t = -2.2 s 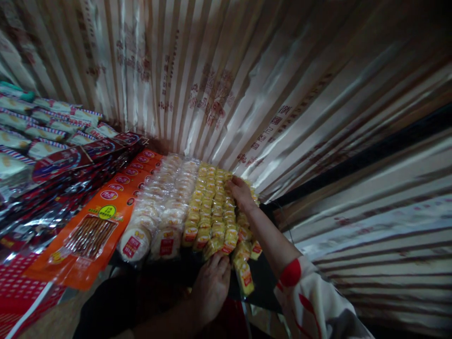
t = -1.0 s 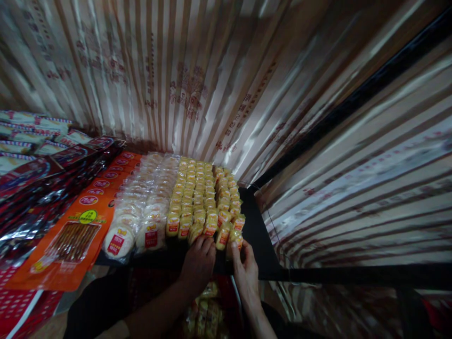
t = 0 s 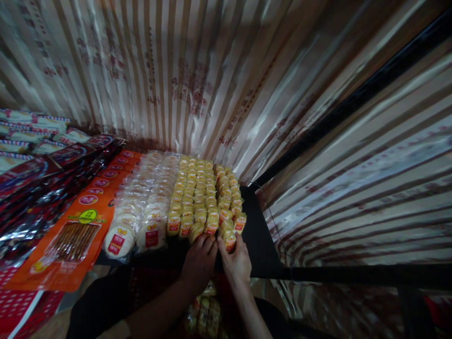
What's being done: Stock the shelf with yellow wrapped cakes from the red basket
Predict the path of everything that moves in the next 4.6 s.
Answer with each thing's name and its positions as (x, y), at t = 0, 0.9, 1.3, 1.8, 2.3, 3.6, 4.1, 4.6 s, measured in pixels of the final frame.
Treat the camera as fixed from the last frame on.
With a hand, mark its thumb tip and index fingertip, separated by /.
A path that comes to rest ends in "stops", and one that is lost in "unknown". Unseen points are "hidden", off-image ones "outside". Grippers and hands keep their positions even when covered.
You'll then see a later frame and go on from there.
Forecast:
yellow wrapped cake: (229, 239) (229, 229) (229, 228) (227, 228) stops
left hand: (214, 253)/(218, 243) (214, 253)/(219, 242) (214, 252)/(218, 242) (217, 257)/(225, 244) (222, 259)/(231, 243) (219, 257)/(228, 245) stops
right hand: (222, 237)/(233, 232) (220, 227)/(231, 223) (224, 233)/(231, 224) (224, 233)/(231, 224) (227, 233)/(232, 229) (229, 191)/(223, 185) (222, 185)/(222, 182) (219, 179)/(220, 177)

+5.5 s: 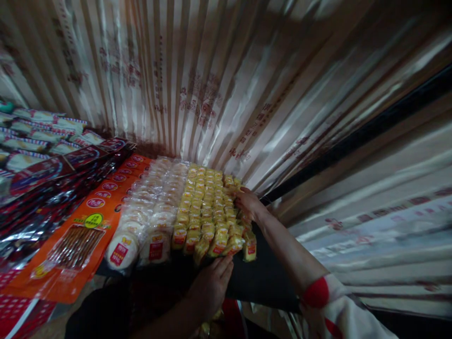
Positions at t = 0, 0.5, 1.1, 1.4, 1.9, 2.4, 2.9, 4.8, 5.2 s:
right hand: (234, 191)/(237, 186) (231, 193)/(228, 188) (225, 191)/(224, 190) (223, 190)/(221, 189) (228, 181)/(222, 186) (231, 178)/(222, 183) (231, 177)/(221, 183) (236, 184)/(230, 191) (237, 184)/(228, 189)

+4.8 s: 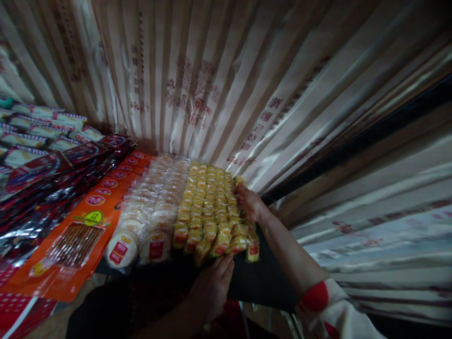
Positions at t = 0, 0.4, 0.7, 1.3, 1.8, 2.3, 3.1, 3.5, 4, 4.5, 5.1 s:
left hand: (226, 280)/(235, 263) (225, 279)/(236, 264) (224, 279)/(236, 264) (227, 280)/(237, 265) (226, 279)/(236, 264) (225, 277)/(235, 264) (227, 279)/(235, 264) (229, 280)/(239, 266) (216, 280)/(223, 259) (224, 282)/(235, 263) (230, 282)/(239, 259)
right hand: (239, 183)/(233, 190) (240, 183)/(231, 188) (238, 189)/(229, 192) (240, 194)/(232, 197) (244, 196)/(240, 194) (254, 265)/(252, 252) (239, 250)/(245, 236) (233, 246)/(240, 233) (231, 247)/(235, 234) (231, 246)/(236, 235) (231, 251)/(236, 239)

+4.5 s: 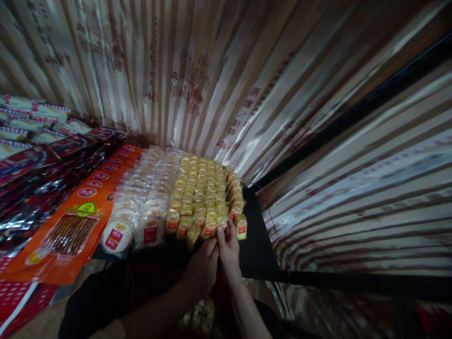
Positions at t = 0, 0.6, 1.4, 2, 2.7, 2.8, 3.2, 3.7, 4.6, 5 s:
right hand: (220, 227)/(225, 218) (220, 231)/(225, 221) (255, 182)/(241, 180) (242, 176)/(228, 173) (239, 175)/(227, 174) (238, 175)/(229, 175) (240, 178)/(230, 179) (232, 181)/(224, 182) (242, 184)/(229, 183) (249, 190)/(235, 189)

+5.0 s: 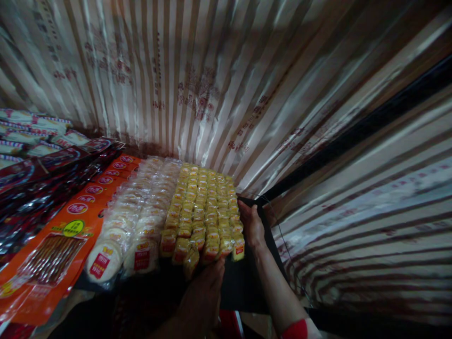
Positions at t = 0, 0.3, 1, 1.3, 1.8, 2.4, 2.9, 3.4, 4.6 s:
yellow wrapped cake: (239, 249) (239, 249) (239, 248) (240, 248) (237, 236) stops
right hand: (255, 205)/(239, 202) (252, 207)/(234, 206) (255, 240)/(244, 232) (235, 258)/(242, 240) (234, 245)/(239, 232) (233, 240)/(235, 227) (244, 238)/(244, 226) (245, 222)/(239, 211) (250, 197)/(231, 188)

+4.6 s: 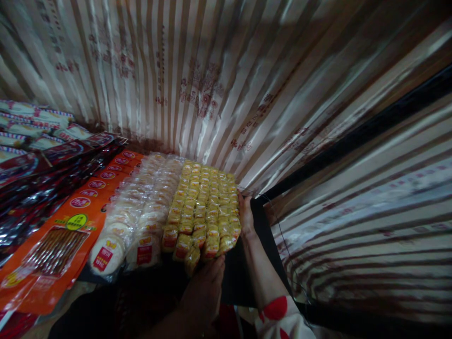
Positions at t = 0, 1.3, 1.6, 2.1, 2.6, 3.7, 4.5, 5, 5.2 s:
yellow wrapped cake: (226, 245) (225, 247) (226, 248) (223, 248) (222, 248) (211, 254) stops
yellow wrapped cake: (192, 260) (192, 260) (192, 260) (190, 260) (194, 256) (197, 252) (199, 253) (197, 258) (196, 256)
left hand: (214, 284)/(224, 264) (215, 287)/(227, 269) (212, 311)/(223, 305) (182, 302)/(190, 277) (185, 278)/(191, 261) (189, 263)/(188, 266) (189, 263)/(193, 263) (180, 267)/(184, 258) (180, 261)/(185, 253)
right hand: (251, 195)/(232, 186) (256, 269)/(247, 255) (230, 277)/(227, 255) (228, 279)/(223, 257) (227, 279)/(223, 256) (223, 283)/(215, 260) stops

